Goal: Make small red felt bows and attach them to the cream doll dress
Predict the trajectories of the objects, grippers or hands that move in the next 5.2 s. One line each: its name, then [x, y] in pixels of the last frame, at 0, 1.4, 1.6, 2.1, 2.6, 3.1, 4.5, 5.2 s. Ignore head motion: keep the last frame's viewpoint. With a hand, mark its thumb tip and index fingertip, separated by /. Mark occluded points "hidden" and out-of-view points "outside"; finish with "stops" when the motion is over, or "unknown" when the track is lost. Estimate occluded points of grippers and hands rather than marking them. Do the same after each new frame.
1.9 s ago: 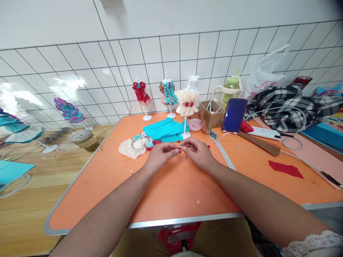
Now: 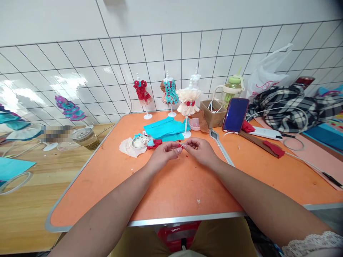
small red felt bow: [182, 146] [180, 147] [179, 146] [188, 136] [197, 122] [184, 108] hidden [181, 114]
cream doll dress on a white mannequin stand: [189, 104] [189, 104] [189, 104] [189, 104] [181, 103] [182, 102] [180, 110] [176, 110]
left hand: [184, 150]/[183, 148] [184, 151]/[181, 151] [184, 150]/[181, 151] [184, 136]/[180, 132] [183, 122]/[182, 125] [182, 129]/[184, 130] [183, 134]/[184, 138] [181, 133]/[183, 135]
right hand: [184, 147]/[183, 149] [181, 147]/[181, 148] [181, 146]/[180, 146] [190, 134]/[189, 136] [199, 121]/[199, 123] [187, 107]/[197, 105] unknown

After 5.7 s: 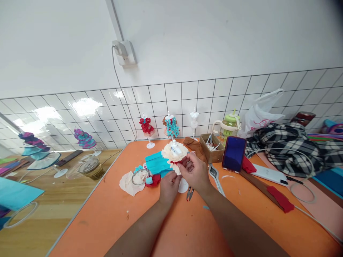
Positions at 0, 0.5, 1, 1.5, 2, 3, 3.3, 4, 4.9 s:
small red felt bow: [177, 163] [177, 164] [176, 165] [176, 165] [178, 170] [187, 194] [182, 198] [181, 196] [179, 190]
left hand: [180, 175]/[182, 179] [181, 175]/[182, 179] [180, 175]/[180, 180] [180, 175]/[182, 178] [178, 170]/[180, 172] [188, 197]/[188, 201] [181, 196]/[183, 201] [179, 194]/[180, 195] [177, 193]/[177, 194]
right hand: [179, 165]/[182, 164] [180, 164]/[184, 163] [179, 165]/[183, 166] [180, 166]/[181, 165] [181, 171]/[182, 169] [187, 197]/[189, 197] [187, 191]/[187, 195] [184, 197]/[185, 198] [201, 187]/[196, 185]

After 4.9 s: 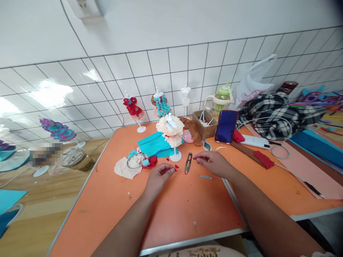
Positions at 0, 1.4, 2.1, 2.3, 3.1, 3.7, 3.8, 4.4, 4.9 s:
right hand: [197, 161]/[192, 160] [177, 170]/[177, 163] [177, 171]/[176, 168] [177, 171]/[177, 168] [177, 172]/[178, 171] [177, 173]/[177, 170] [178, 173]/[177, 169] [178, 173]/[176, 171] [179, 169]/[180, 169]

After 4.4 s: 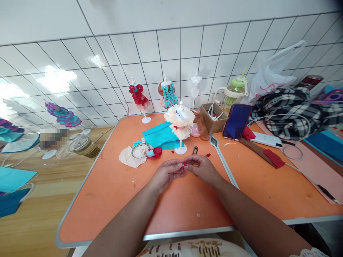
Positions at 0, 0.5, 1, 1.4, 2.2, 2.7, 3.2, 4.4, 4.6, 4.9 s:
right hand: [184, 166]/[182, 164] [185, 161]/[186, 161] [185, 164]/[183, 160] [185, 165]/[183, 163] [184, 165]/[183, 164] [186, 162]/[183, 161] [185, 165]/[184, 165] [190, 159]/[185, 155] [186, 162]/[185, 162] [186, 162]/[185, 163]

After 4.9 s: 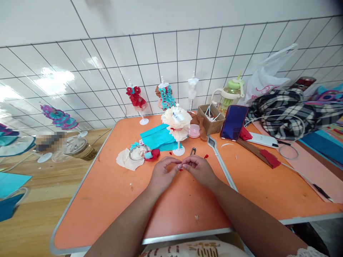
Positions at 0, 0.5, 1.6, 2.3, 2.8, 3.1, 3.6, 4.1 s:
small red felt bow: [181, 168] [179, 164] [181, 164] [181, 165] [173, 167] stops
long thin white tape strip: [227, 144] [227, 144] [227, 144] [227, 144] [227, 144] [227, 144] [207, 160] [188, 175]
left hand: [180, 163]/[181, 162] [176, 160]/[177, 162] [182, 165]/[182, 164] [178, 166]/[179, 168] [166, 167]/[165, 168] [164, 164]/[165, 162] [166, 162]/[167, 164] [179, 166]/[185, 174]
right hand: [183, 164]/[183, 165] [182, 163]/[183, 165] [183, 161]/[184, 163] [186, 163]/[184, 157] [251, 157]/[249, 155] [233, 154]/[221, 147] [220, 154]/[217, 154] [201, 167]/[195, 167]

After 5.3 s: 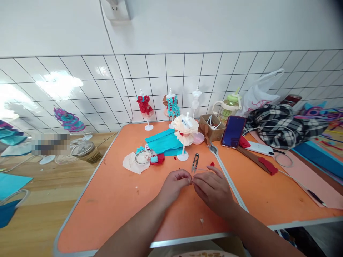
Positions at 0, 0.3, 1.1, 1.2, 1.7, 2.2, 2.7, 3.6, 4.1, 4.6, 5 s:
long thin white tape strip: [192, 178] [201, 186] [230, 181] [233, 180] [244, 178] [241, 175] [238, 170] stops
tiny piece of white tape: hidden hidden [182, 174] [184, 169] [195, 179] [192, 169] [187, 159] [195, 160] [185, 165] stops
left hand: [192, 180]/[191, 184] [201, 190]/[198, 191] [185, 176]/[186, 177] [183, 170]/[184, 172] [194, 180]/[196, 181] [189, 176]/[193, 170] [179, 168]/[186, 160] [185, 170]/[186, 169] [183, 169]/[187, 168] [181, 171]/[185, 171] [182, 172]/[187, 171]
right hand: [198, 182]/[192, 182] [208, 194]/[198, 191] [197, 205]/[190, 201] [198, 201]/[192, 196] [223, 164]/[220, 160] [219, 161]/[223, 160] [191, 164]/[188, 160] [195, 160]/[194, 163] [188, 168]/[185, 168] [186, 171]/[183, 171] [187, 172]/[185, 170]

